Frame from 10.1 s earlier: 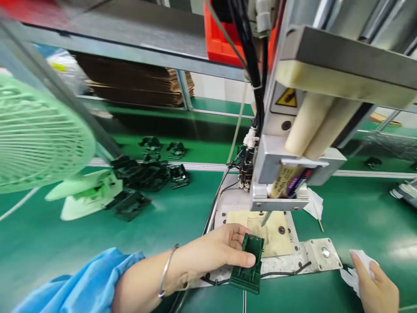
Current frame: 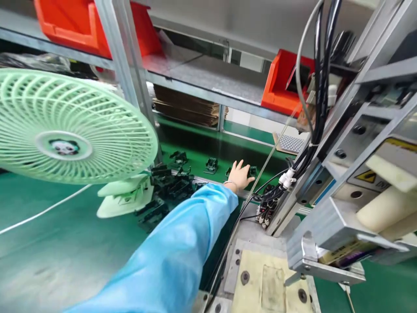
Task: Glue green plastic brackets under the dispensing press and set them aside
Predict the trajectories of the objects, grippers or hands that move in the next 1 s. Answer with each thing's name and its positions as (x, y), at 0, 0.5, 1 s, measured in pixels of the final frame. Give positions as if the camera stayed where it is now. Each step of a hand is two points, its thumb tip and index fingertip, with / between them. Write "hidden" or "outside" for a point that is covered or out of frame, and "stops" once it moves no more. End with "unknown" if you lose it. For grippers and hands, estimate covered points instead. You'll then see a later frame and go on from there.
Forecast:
green plastic bracket: (229, 172) (235, 171) (239, 305)
left hand: (254, 178)/(250, 166) (242, 174)/(239, 169) outside/(252, 272)

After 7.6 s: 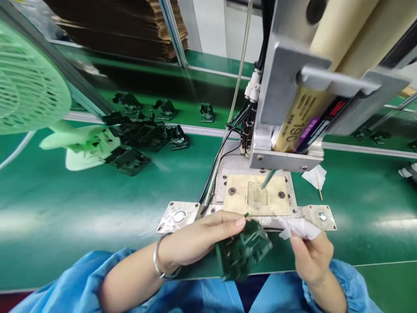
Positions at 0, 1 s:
green plastic bracket: (242, 250) outside
crumpled white wipe: (298, 229) (273, 300)
left hand: (251, 222)/(252, 242) (253, 295)/outside
right hand: (292, 239)/(288, 225) outside

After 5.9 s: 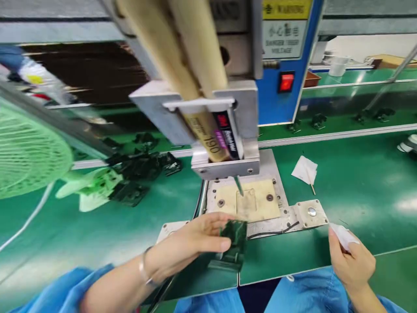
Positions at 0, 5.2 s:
crumpled white wipe: (344, 237) (318, 193)
right hand: (329, 230)/(338, 251) (299, 197)/(308, 196)

